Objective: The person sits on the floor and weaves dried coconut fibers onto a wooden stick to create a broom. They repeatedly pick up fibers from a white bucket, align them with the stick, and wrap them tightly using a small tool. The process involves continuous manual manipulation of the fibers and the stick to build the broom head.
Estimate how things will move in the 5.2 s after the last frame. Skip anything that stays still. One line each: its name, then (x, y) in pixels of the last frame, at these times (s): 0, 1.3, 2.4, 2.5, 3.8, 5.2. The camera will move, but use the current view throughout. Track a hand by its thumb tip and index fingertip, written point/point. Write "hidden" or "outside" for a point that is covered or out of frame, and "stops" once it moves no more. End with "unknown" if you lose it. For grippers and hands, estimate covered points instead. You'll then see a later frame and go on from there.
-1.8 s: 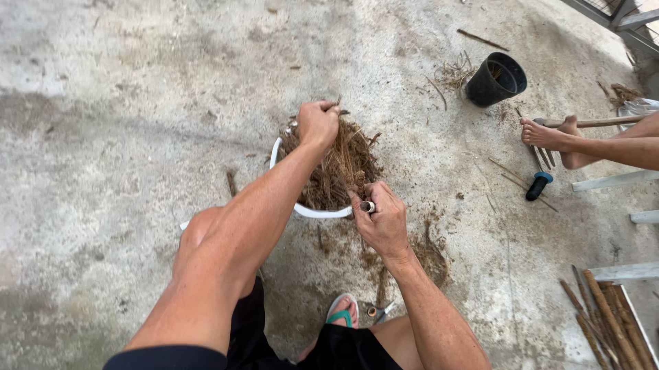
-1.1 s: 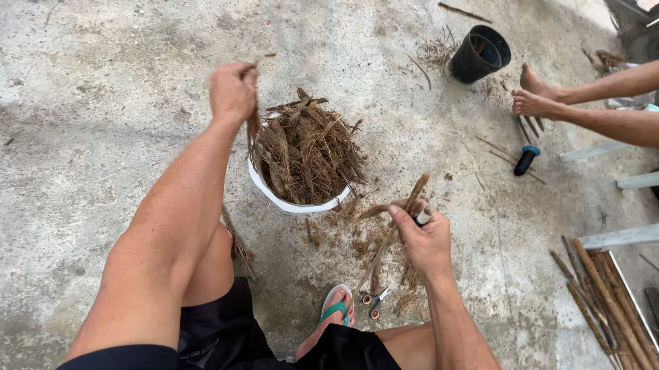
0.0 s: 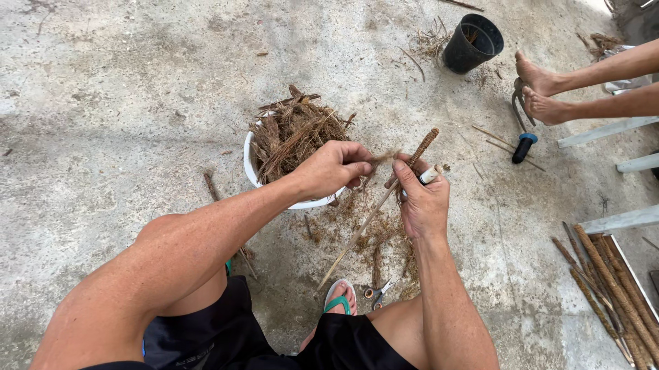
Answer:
fiber-wrapped wooden stick: (383, 201) (377, 191) (383, 195) (383, 195) (376, 192) (382, 185)
white tube spool of black thread: (429, 176) (401, 179) (408, 176) (408, 176) (405, 176) (421, 174)
small tuft of coconut fiber: (382, 159) (380, 156) (380, 161) (380, 161) (374, 172) (383, 181)
left hand: (370, 168)/(372, 171) (372, 166)/(380, 169) (364, 159)/(369, 156) (363, 158)/(368, 155) (375, 162)/(376, 163) (367, 189)/(362, 190)
right hand: (400, 166)/(399, 158) (369, 172)/(376, 179) (378, 172)/(379, 174) (377, 173)/(378, 175) (376, 172)/(375, 165) (402, 159)/(388, 164)

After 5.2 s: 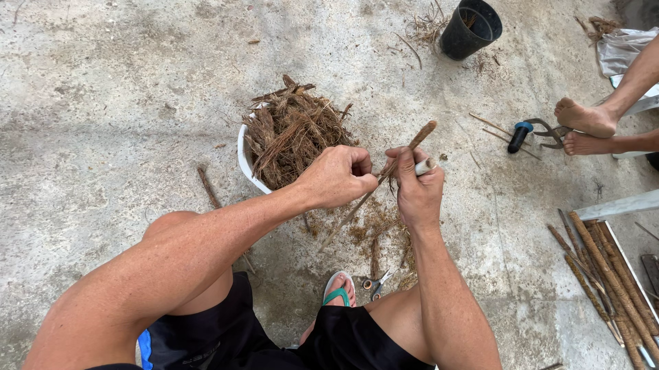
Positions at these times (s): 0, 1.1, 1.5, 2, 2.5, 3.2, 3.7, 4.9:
white tube spool of black thread: (422, 168) (420, 173) (424, 172) (424, 171) (423, 173) (425, 171) (428, 174) (430, 185)
left hand: (367, 183)/(361, 184) (381, 176)/(373, 181) (382, 172)/(378, 177) (383, 172)/(381, 173) (383, 173)/(381, 175) (389, 169)/(387, 167) (387, 163)/(381, 165) (389, 171)/(384, 172)
right hand: (403, 152)/(388, 156) (400, 157)/(385, 160) (406, 156)/(389, 157) (407, 156)/(390, 157) (406, 158)/(389, 159) (411, 158)/(396, 156) (403, 162)/(395, 143) (398, 176)/(398, 169)

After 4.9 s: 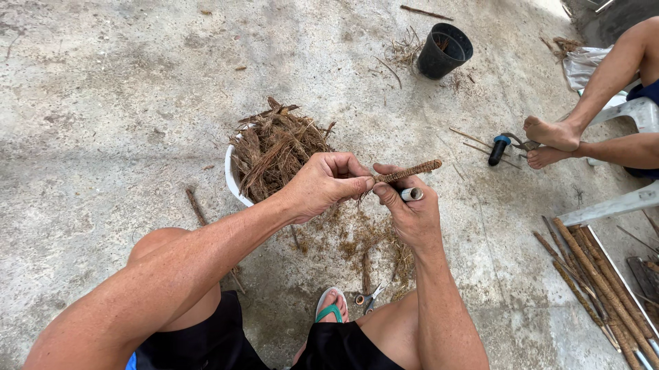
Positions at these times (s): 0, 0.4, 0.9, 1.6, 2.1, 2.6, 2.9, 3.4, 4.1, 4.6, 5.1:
right hand: (378, 187)/(378, 181) (378, 188)/(376, 178) (385, 189)/(380, 182) (381, 188)/(375, 181) (383, 186)/(377, 177) (382, 191)/(383, 172) (381, 188)/(381, 178) (381, 189)/(378, 182) (381, 184)/(376, 168) (380, 182)/(375, 174) (378, 180)/(377, 161)

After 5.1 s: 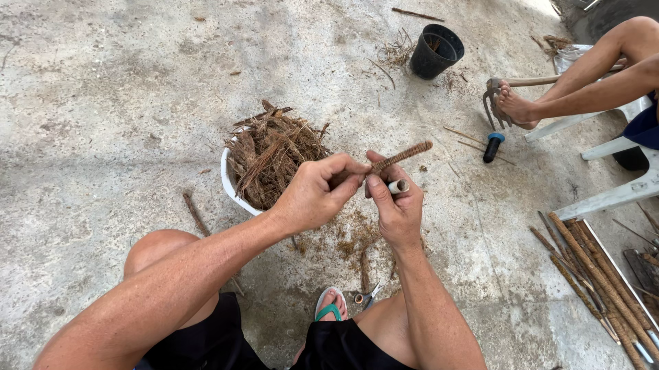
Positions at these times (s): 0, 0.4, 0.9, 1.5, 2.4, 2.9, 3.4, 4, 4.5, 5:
fiber-wrapped wooden stick: (352, 178) (343, 172) (339, 171) (291, 175) (298, 195) (312, 179) (288, 173) (284, 186) (296, 198) (293, 172)
white tube spool of black thread: (397, 187) (392, 179) (380, 197) (363, 216) (391, 198) (378, 186) (349, 215) (362, 235) (398, 191) (373, 191)
small tuft of coconut fiber: (362, 173) (357, 163) (358, 162) (352, 166) (340, 218) (348, 174) (330, 162) (340, 195) (348, 222) (330, 165)
left hand: (356, 182)/(363, 176) (350, 166)/(358, 161) (356, 167)/(358, 167) (347, 179)/(346, 169) (340, 232)/(340, 225) (346, 181)/(343, 181) (332, 166)/(331, 166) (329, 194)/(326, 201) (344, 230)/(343, 228) (334, 172)/(332, 168)
right hand: (371, 178)/(370, 160) (367, 179)/(377, 180) (357, 190)/(371, 194) (355, 209)/(364, 205) (361, 211)/(382, 209) (362, 183)/(358, 193) (331, 207)/(347, 213) (343, 205)/(359, 218) (366, 199)/(391, 203) (353, 185)/(356, 203)

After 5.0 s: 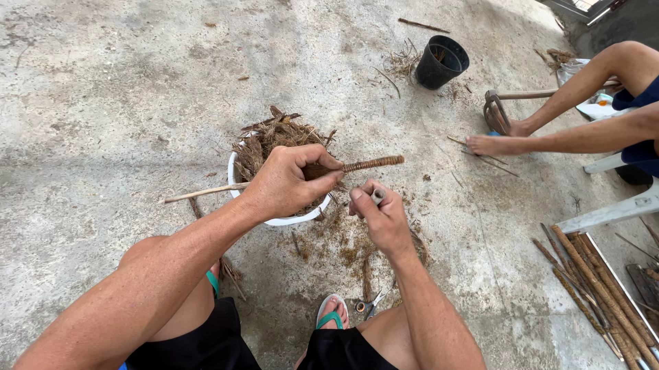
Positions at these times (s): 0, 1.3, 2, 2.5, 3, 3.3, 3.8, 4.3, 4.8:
fiber-wrapped wooden stick: (299, 177) (289, 197) (318, 188) (297, 185) (278, 186) (290, 199) (323, 190) (318, 185) (296, 193)
white tube spool of black thread: (376, 197) (382, 228) (377, 197) (351, 228) (358, 240) (391, 215) (384, 194) (372, 212) (350, 243)
small tuft of coconut fiber: (335, 171) (340, 228) (342, 186) (337, 175) (340, 191) (346, 226) (341, 186) (340, 173) (340, 192)
left hand: (338, 178)/(337, 174) (335, 235)/(328, 229) (343, 195)/(342, 193) (338, 181)/(335, 178) (333, 196)/(330, 197) (337, 229)/(333, 228) (339, 198)/(343, 191) (337, 176)/(335, 172) (346, 200)/(342, 199)
right hand: (356, 191)/(359, 209) (352, 224)/(375, 226) (362, 193)/(353, 202) (330, 216)/(351, 223) (340, 214)/(357, 227) (360, 211)/(382, 218) (364, 194)/(363, 198) (345, 204)/(364, 216) (355, 221)/(358, 225)

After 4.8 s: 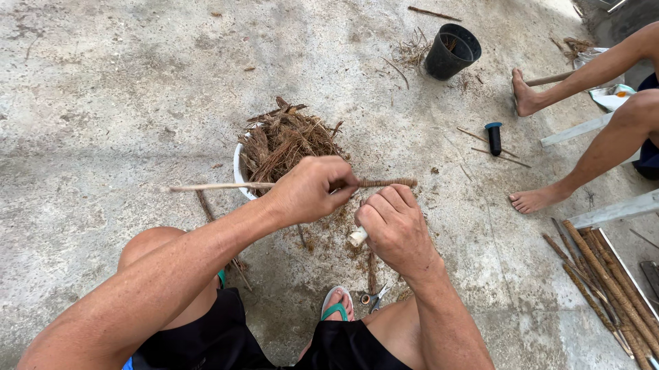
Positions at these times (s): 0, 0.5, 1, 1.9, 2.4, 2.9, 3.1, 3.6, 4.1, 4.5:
fiber-wrapped wooden stick: (304, 185) (318, 204) (353, 188) (354, 191) (356, 193) (365, 187) (384, 180) (394, 184) (387, 192) (388, 190)
white tube spool of black thread: (358, 236) (402, 203) (412, 187) (416, 184) (414, 184) (422, 184) (425, 187) (426, 193) (417, 200) (416, 200)
small tuft of coconut fiber: (348, 184) (351, 222) (365, 182) (359, 189) (358, 192) (365, 187) (381, 182) (388, 187) (381, 195) (382, 196)
strip of coconut husk: hidden hidden hidden hidden hidden hidden hidden (257, 158) (269, 155) (283, 138)
left hand: (354, 192)/(350, 191) (350, 232)/(348, 231) (365, 179)/(363, 176) (360, 177)/(369, 176) (361, 183)/(366, 186) (352, 186)/(358, 178) (324, 162)/(330, 151) (259, 150)/(264, 152) (269, 156)/(268, 152) (271, 152)/(273, 147)
right hand: (363, 214)/(366, 219) (370, 221)/(390, 218) (389, 185)/(381, 168) (387, 177)/(382, 170) (385, 178)/(381, 170) (391, 177)/(388, 168) (395, 174)/(396, 176) (399, 180)/(402, 182) (392, 190)/(394, 185) (391, 192)/(393, 187)

